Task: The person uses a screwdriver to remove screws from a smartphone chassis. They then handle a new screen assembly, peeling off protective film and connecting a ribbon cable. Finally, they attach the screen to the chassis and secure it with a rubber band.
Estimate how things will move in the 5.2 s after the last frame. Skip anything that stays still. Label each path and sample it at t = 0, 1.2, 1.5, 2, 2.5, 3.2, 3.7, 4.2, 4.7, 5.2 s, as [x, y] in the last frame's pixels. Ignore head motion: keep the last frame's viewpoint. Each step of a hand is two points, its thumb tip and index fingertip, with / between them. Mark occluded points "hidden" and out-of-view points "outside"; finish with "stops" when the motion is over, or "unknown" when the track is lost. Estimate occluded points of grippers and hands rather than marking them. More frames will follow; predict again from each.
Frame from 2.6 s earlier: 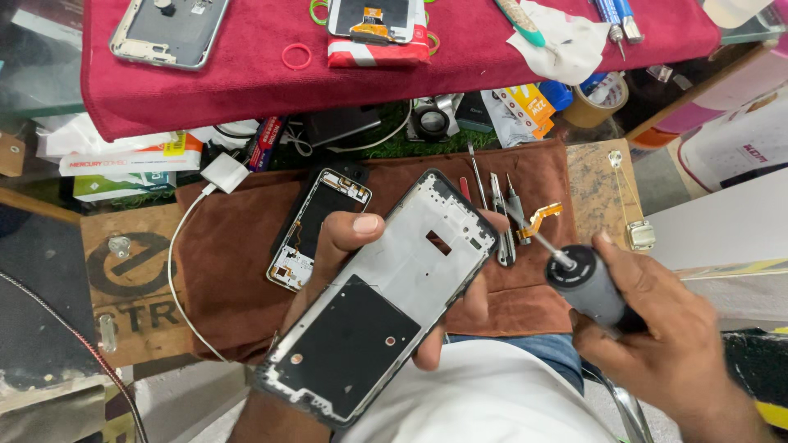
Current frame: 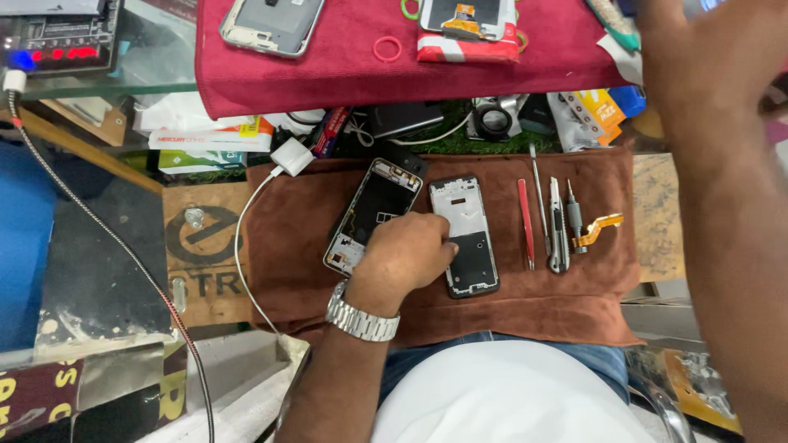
red and white LCD package: [468, 34] [468, 34] [468, 34] [468, 34] [468, 34] outside outside [429, 181] [476, 211] [461, 229]
new screen assembly with ribbon cable: hidden hidden hidden hidden hidden hidden hidden hidden [550, 200] [615, 192]
old silver LCD panel: [465, 12] [465, 12] outside outside outside stops
left hand: [453, 250]/[439, 246] [463, 232]/[448, 216] [473, 235]/[456, 209] [479, 240]/[467, 205] [482, 246]/[470, 209] [489, 245]/[477, 211] [499, 217]/[487, 187] [482, 168]/[382, 78] [556, 250]/[552, 146] [505, 271]/[499, 188]

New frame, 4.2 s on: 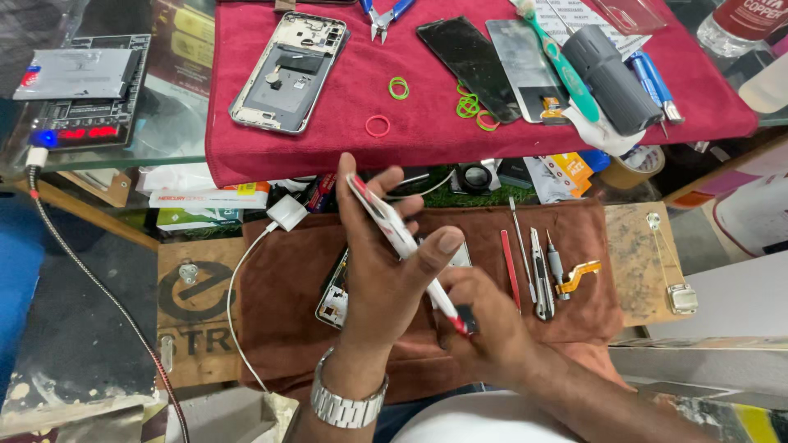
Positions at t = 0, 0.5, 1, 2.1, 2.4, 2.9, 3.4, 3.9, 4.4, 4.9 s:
red and white LCD package: [406, 250] [452, 272] [440, 287] [397, 110] stops
new screen assembly with ribbon cable: hidden [516, 259] [575, 248] [668, 350] [675, 336] [676, 331] [556, 308] [567, 273] [565, 243] [563, 238]
red protective film: hidden hidden hidden [648, 416] [641, 403] [637, 390] [610, 357] [588, 330] [570, 308] [566, 305]
left hand: [448, 244]/[362, 163] [526, 305]/[509, 217] [484, 325]/[472, 248] [467, 253]/[440, 224] [608, 362]/[619, 373] [611, 406]/[631, 381] [538, 286]/[579, 354] [544, 289]/[572, 297] [560, 294]/[544, 253] [562, 314]/[566, 232]
right hand: [448, 317]/[447, 283] [520, 290]/[518, 264] [675, 235]/[674, 244] [724, 231]/[669, 277] [777, 212]/[687, 273] [777, 199]/[697, 273] [616, 220]/[570, 216] [617, 252]/[592, 218] [591, 272]/[569, 252] [584, 294]/[566, 241]

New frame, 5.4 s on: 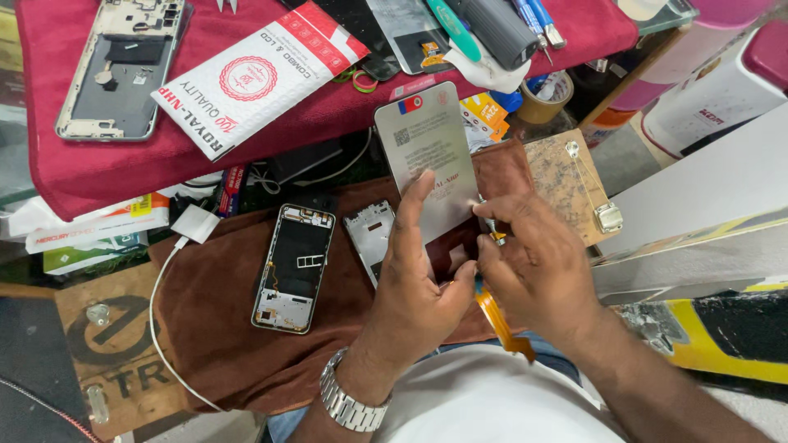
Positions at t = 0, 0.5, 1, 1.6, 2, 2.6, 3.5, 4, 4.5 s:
new screen assembly with ribbon cable: [435, 181] [441, 185] [438, 186] [400, 176] [396, 171] [390, 176] [397, 174] [404, 174] [430, 188]
red protective film: [454, 247] [459, 251] [453, 252] [541, 203] [514, 186] [504, 198] stops
left hand: [469, 263]/[422, 175] [469, 267]/[429, 179] [470, 270]/[423, 179] [451, 260]/[404, 178] [434, 255]/[405, 180] [425, 253]/[398, 177] [422, 258]/[406, 182] [423, 258]/[412, 185] [429, 268]/[433, 198]
right hand: [486, 244]/[484, 214] [485, 245]/[485, 217] [480, 241]/[481, 229] [564, 196]/[568, 191] [503, 219]/[513, 192] [461, 297]/[453, 268] [460, 296]/[450, 262] [466, 260]/[468, 252] [524, 203]/[540, 176]

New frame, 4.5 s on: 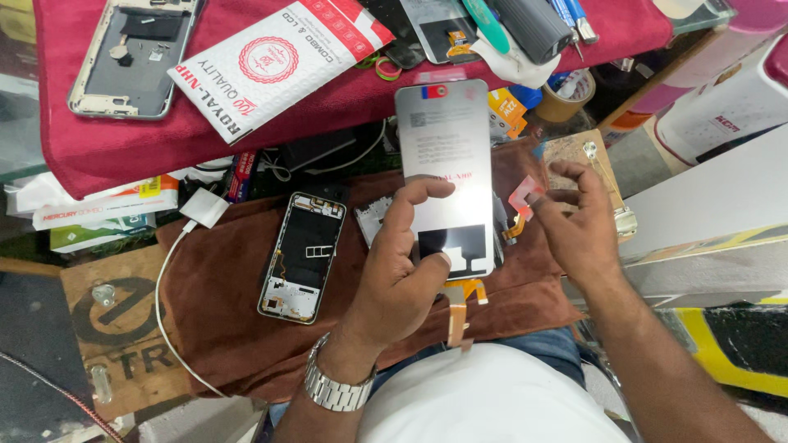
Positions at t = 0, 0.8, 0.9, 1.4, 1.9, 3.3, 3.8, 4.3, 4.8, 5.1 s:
new screen assembly with ribbon cable: [446, 180] [480, 233] [482, 280] [529, 353] [527, 355] [514, 356] [514, 361] [513, 363] [518, 354] [526, 362]
left hand: [441, 263]/[449, 190] [352, 207]/[405, 159] [420, 233]/[413, 162] [508, 314]/[516, 225] [504, 311]/[500, 244] [507, 318]/[493, 203] [509, 325]/[503, 209] [507, 326]/[500, 212] [511, 323]/[496, 210] [518, 336]/[498, 213]
right hand: [536, 200]/[554, 173] [540, 278]/[523, 226] [521, 335]/[500, 269] [568, 235]/[538, 224] [519, 260]/[506, 249] [528, 302]/[518, 277] [524, 315]/[517, 289] [532, 312]/[521, 292] [542, 323]/[537, 303] [556, 283]/[581, 235]

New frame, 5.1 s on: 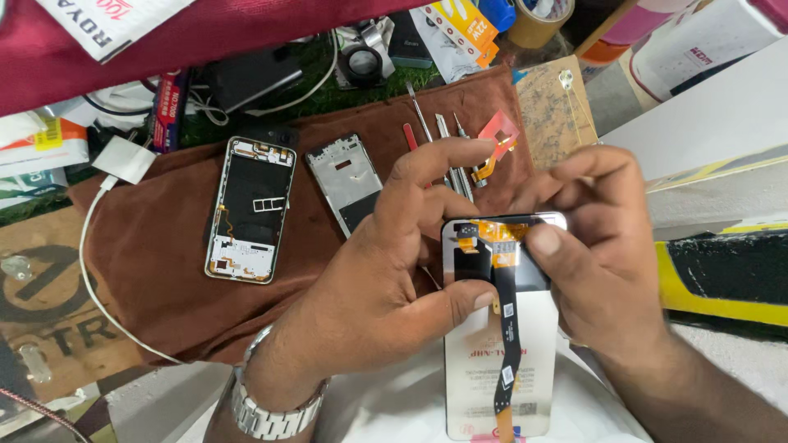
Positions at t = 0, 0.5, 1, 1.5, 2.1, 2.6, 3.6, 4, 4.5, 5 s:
silver and black phone chassis frame: [348, 188] [348, 188] [348, 188] [348, 188] [348, 188] [348, 188] [348, 188] [348, 188] [345, 211] [346, 193]
new screen assembly with ribbon cable: [501, 327] [484, 344] [461, 178] [572, 205] [551, 189] [549, 195] [540, 195] [490, 183] [477, 200] [513, 188]
left hand: [493, 299]/[472, 153] [472, 243]/[461, 153] [361, 151]/[311, 95] [498, 322]/[521, 245] [506, 303]/[509, 230] [506, 307]/[517, 247] [506, 301]/[505, 245] [440, 234]/[412, 205] [351, 210]/[297, 165] [350, 220]/[322, 129]
right hand: [536, 237]/[568, 180] [487, 259]/[546, 184] [531, 218]/[543, 130] [649, 137]/[716, 64] [619, 183]/[630, 94] [608, 195]/[601, 118] [591, 180]/[585, 112] [504, 212]/[498, 164] [487, 241]/[472, 165] [479, 232]/[532, 155]

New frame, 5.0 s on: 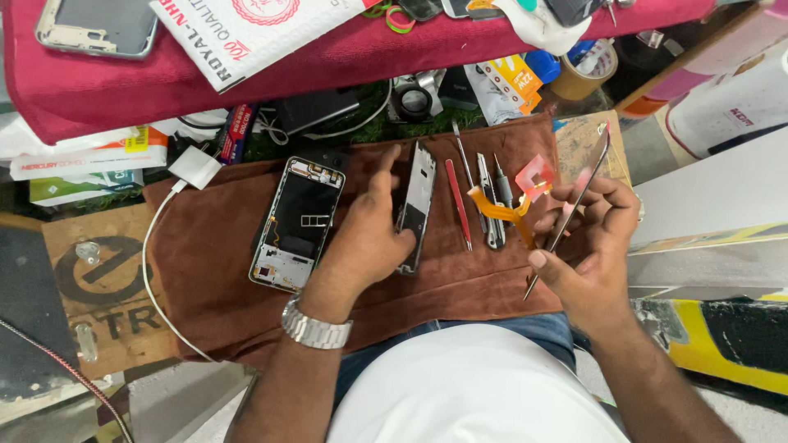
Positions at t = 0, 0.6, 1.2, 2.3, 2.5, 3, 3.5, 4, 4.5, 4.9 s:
silver and black phone chassis frame: [416, 207] [387, 218] [398, 199] [402, 200] [442, 214] [418, 212] [427, 216] [451, 236] [457, 236] [332, 192]
new screen assembly with ribbon cable: [568, 214] [553, 219] [547, 217] [523, 202] [522, 209] [473, 171] [470, 163] [529, 192] [559, 217] [557, 180]
left hand: [407, 232]/[391, 148] [386, 186]/[367, 139] [388, 176]/[368, 143] [354, 150]/[418, 153] [400, 150]/[464, 157] [394, 161]/[449, 147] [416, 188]/[451, 141] [413, 184]/[489, 150] [443, 177]/[497, 176] [290, 149]/[356, 97]
right hand: [531, 253]/[589, 185] [530, 250]/[566, 186] [527, 244]/[555, 186] [587, 195]/[501, 187] [571, 207]/[522, 173] [532, 236]/[513, 192] [512, 245]/[499, 215] [600, 208]/[519, 186] [553, 208]/[489, 172] [506, 242]/[545, 161]

